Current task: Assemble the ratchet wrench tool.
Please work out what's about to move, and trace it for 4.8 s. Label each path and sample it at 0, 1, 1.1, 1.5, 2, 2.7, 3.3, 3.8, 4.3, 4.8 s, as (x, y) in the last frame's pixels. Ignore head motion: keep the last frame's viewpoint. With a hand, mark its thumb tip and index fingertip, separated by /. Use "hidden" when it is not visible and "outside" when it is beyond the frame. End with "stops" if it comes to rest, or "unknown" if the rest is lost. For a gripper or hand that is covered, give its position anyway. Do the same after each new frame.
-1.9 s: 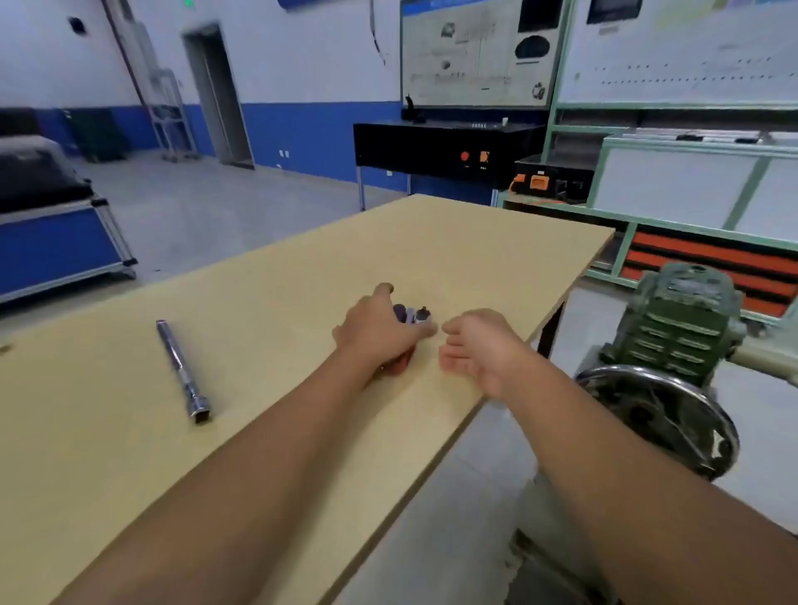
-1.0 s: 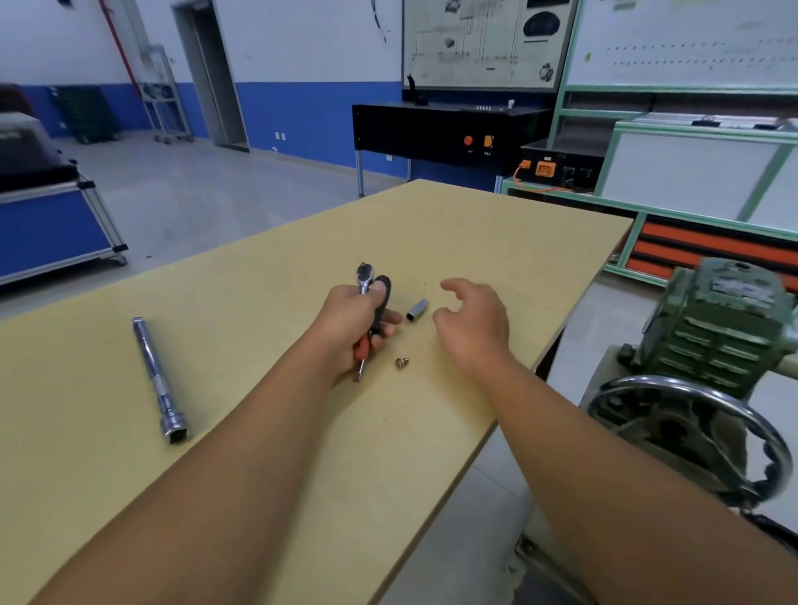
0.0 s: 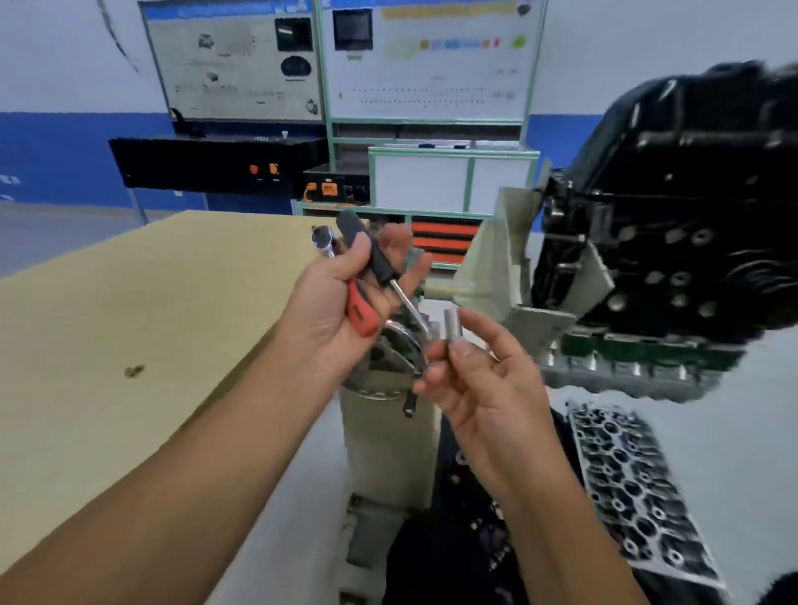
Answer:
red-handled ratchet wrench: (345, 282) (580, 334) (557, 335) (546, 337) (543, 355) (522, 377) (569, 417) (615, 469) (620, 452) (619, 452)
black-handled socket driver: (384, 272) (632, 324) (609, 320) (595, 319) (587, 339) (559, 360) (645, 389) (654, 410) (654, 398) (643, 399)
small silver socket: (453, 326) (697, 378) (688, 379) (673, 362) (669, 371) (649, 398) (743, 365) (728, 373) (715, 380) (703, 387)
left hand: (373, 240)/(389, 236) (624, 299)/(602, 280) (603, 297)/(570, 281) (584, 296)/(555, 285) (570, 318)/(548, 311) (557, 339)/(524, 335) (566, 373)/(574, 369) (597, 403)/(623, 401) (602, 393)/(609, 379) (600, 394)/(607, 386)
right hand: (451, 345)/(445, 316) (686, 385)/(651, 377) (678, 385)/(645, 379) (666, 372)/(631, 363) (657, 380)/(637, 362) (625, 397)/(616, 390) (727, 353)/(705, 366) (715, 380)/(700, 391) (714, 371)/(698, 382) (687, 368)/(681, 382)

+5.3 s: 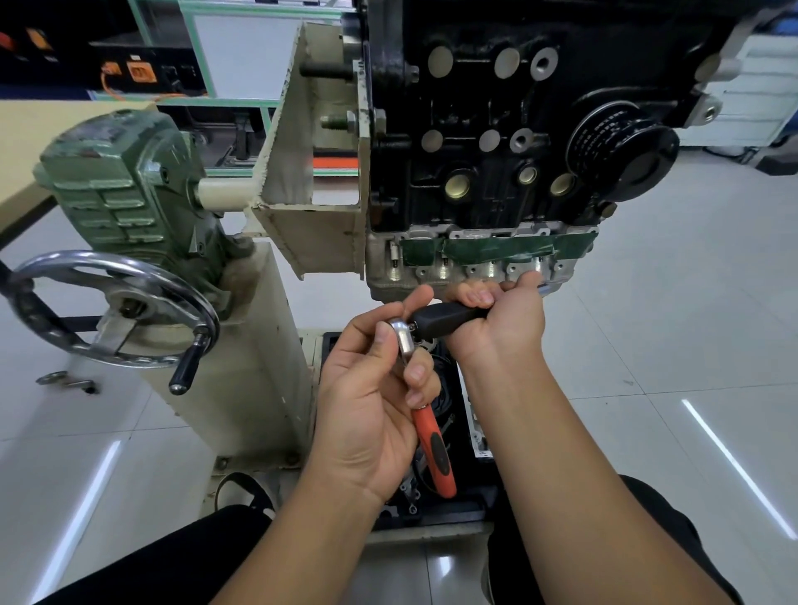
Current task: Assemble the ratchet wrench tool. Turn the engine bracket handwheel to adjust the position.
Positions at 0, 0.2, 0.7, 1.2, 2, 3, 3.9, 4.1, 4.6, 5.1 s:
red-handled ratchet wrench: (421, 407) (420, 407) (400, 363) (419, 445) (321, 474) (307, 499) (310, 514) (321, 495) (340, 479) (390, 487)
black-handled socket driver: (466, 313) (464, 315) (455, 329) (458, 376) (341, 388) (331, 403) (332, 420) (350, 405) (376, 396) (402, 398)
small silver socket: (539, 287) (539, 288) hidden hidden (346, 341) (356, 358) (356, 381) (372, 374) (410, 359) (446, 345)
chrome handwheel: (113, 308) (113, 308) (113, 308) (72, 309) (122, 312) (122, 310) (125, 310) (125, 314) (126, 309) (121, 308)
engine block with black oil pan: (539, 97) (539, 97) (539, 97) (539, 97) (544, 58) (569, 64) (511, 100) (509, 107) (560, 90) (575, 95)
left hand: (400, 324)/(409, 313) (402, 326)/(417, 315) (397, 341)/(423, 340) (152, 274)/(167, 289) (7, 321)/(29, 364) (22, 353)/(4, 366) (19, 344)/(7, 363) (180, 395)/(166, 412) (87, 390)/(79, 403) (18, 353)/(10, 373)
right hand: (527, 262)/(502, 286) (527, 260)/(499, 285) (471, 281)/(473, 305) (458, 333)/(445, 351) (318, 352)/(323, 368) (311, 369)/(322, 385) (315, 390)/(322, 403) (335, 376)/(340, 385) (365, 366)/(369, 374) (404, 365)/(388, 386)

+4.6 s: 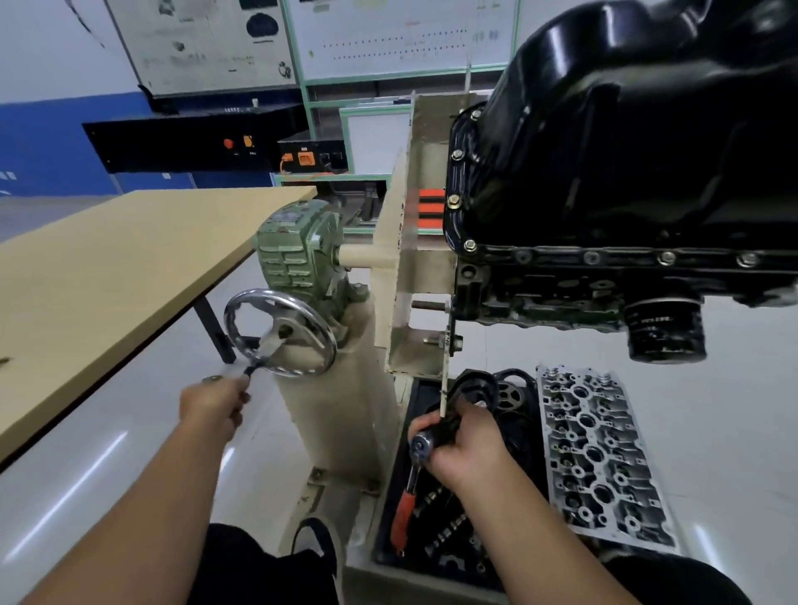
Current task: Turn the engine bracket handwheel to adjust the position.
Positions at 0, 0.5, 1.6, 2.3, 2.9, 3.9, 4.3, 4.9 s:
red-handled ratchet wrench: (410, 490) (451, 508) (446, 531) (395, 524) (418, 540) (424, 551) (438, 542) (430, 578)
black-handled socket driver: (448, 427) (470, 433) (473, 440) (423, 447) (449, 452) (452, 461) (465, 456) (452, 485)
small silver socket: (480, 400) (514, 393) (488, 368) (482, 384) (477, 398) (472, 404) (480, 407) (460, 430)
engine block with black oil pan: (636, 181) (651, 188) (633, 217) (587, 255) (616, 278) (633, 308) (638, 307) (629, 305)
left hand: (249, 385)/(244, 393) (220, 352)/(214, 364) (230, 319)/(227, 329) (244, 372)/(237, 386) (299, 388)/(296, 399) (281, 393)/(291, 400) (281, 396)/(280, 393) (300, 382)/(298, 387)
right hand: (442, 400)/(444, 406) (475, 405)/(458, 419) (465, 398)/(450, 420) (430, 396)/(414, 416) (446, 414)/(430, 433) (449, 426)/(432, 447) (458, 423)/(445, 440) (443, 448)/(429, 469)

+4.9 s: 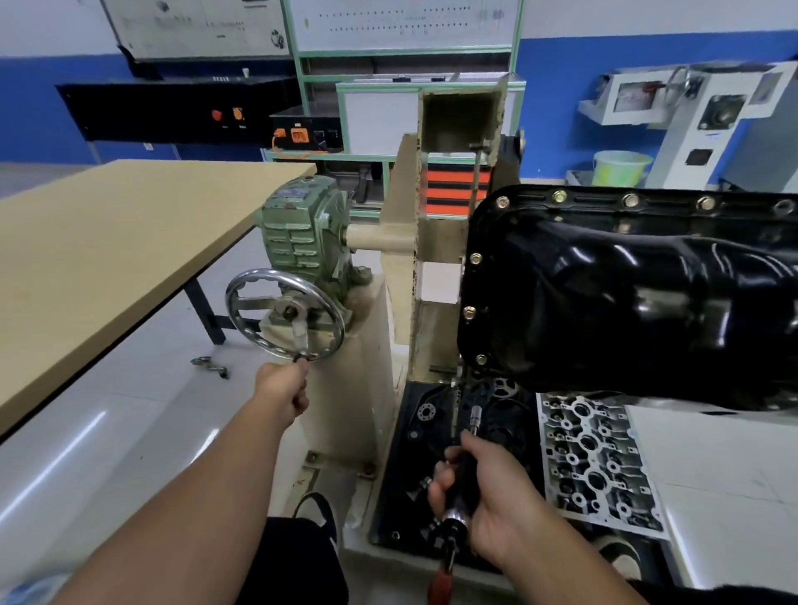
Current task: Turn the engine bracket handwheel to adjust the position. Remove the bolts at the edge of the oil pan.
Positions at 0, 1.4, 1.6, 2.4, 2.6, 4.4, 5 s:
red-handled ratchet wrench: (446, 564) hidden outside outside outside outside outside
black-handled socket driver: (466, 472) (505, 521) (588, 441) (710, 142) (718, 138) (601, 198) (702, 135)
small silver socket: (475, 417) (480, 367) (558, 254) (566, 148) (596, 128) hidden hidden
engine block with black oil pan: (642, 296) (690, 300) stops
left hand: (302, 366)/(301, 371) (477, 383)/(500, 414) (559, 289)/(571, 302) (529, 177)/(560, 156) (501, 168)/(534, 153) (610, 213)/(641, 179) (777, 153)/(743, 157)
right hand: (456, 434)/(444, 456) (460, 449)/(447, 463) (541, 355)/(520, 385) (745, 118)/(756, 95) (718, 159)/(738, 142) (747, 274)/(773, 334) unknown

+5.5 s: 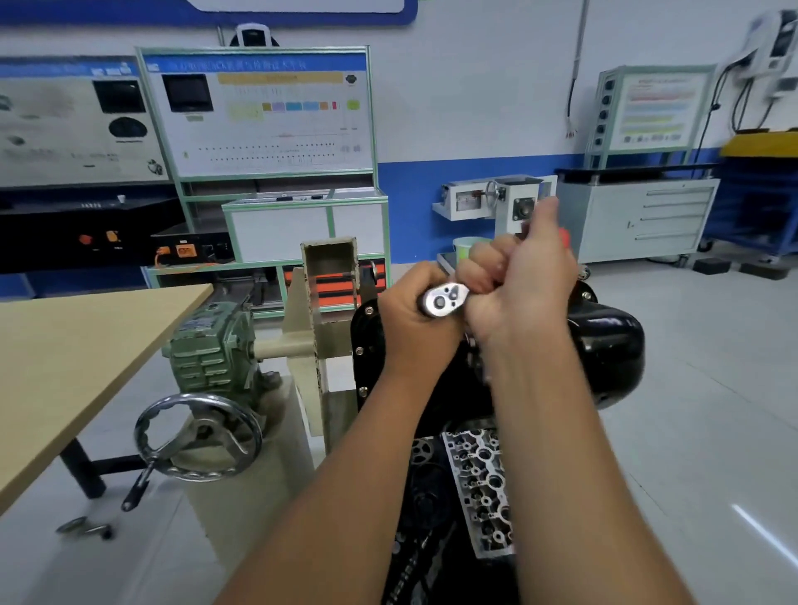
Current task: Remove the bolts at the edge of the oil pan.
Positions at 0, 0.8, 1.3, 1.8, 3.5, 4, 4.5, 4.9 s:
red-handled ratchet wrench: (505, 268) (462, 223) (448, 231) (429, 236) (444, 317) (498, 394) (487, 367) (480, 367)
black-handled socket driver: (424, 303) hidden hidden hidden hidden (455, 319) (460, 336) (450, 335)
left hand: (460, 297)/(446, 310) (469, 310)/(474, 295) (440, 316)/(456, 308) (434, 320)/(440, 311) (439, 317)/(432, 304) (469, 326)/(459, 309) (449, 340)/(453, 331) (438, 341)/(442, 333)
right hand: (549, 202)/(538, 239) (446, 279)/(442, 223) (431, 276)/(461, 185) (411, 273)/(418, 199) (449, 335)/(456, 276) (508, 323)/(500, 328) (491, 350)/(498, 346) (481, 346)/(494, 342)

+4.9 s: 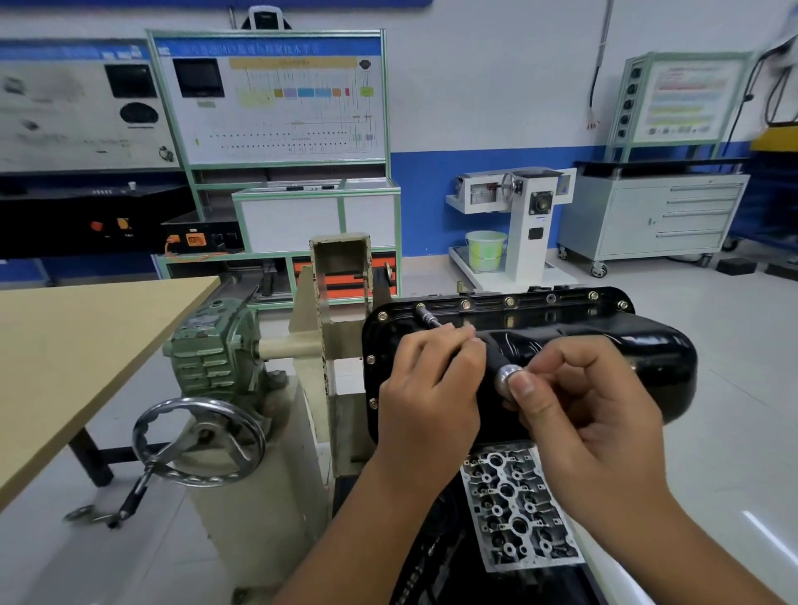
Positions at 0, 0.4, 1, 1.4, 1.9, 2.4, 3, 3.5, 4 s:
red-handled ratchet wrench: (516, 399) (545, 401) (518, 383) (517, 392) (503, 385) (492, 267) hidden hidden hidden
black-handled socket driver: (474, 351) (479, 349) (468, 340) (478, 348) (463, 348) (426, 365) (465, 357) (430, 343) (435, 345)
left hand: (460, 356)/(465, 347) (452, 352)/(466, 344) (448, 352)/(447, 332) (457, 361)/(477, 321) (444, 365)/(462, 309) (455, 358)/(437, 348) (496, 374)/(468, 343) (447, 347)/(424, 344) (447, 356)/(433, 346)
right hand: (518, 375)/(533, 370) (551, 375)/(562, 376) (461, 351)/(515, 390) (478, 375)/(515, 389) (465, 372)/(467, 337) (449, 289)/(464, 286) (474, 277)/(469, 282) (442, 307)/(430, 300) (436, 313)/(429, 307)

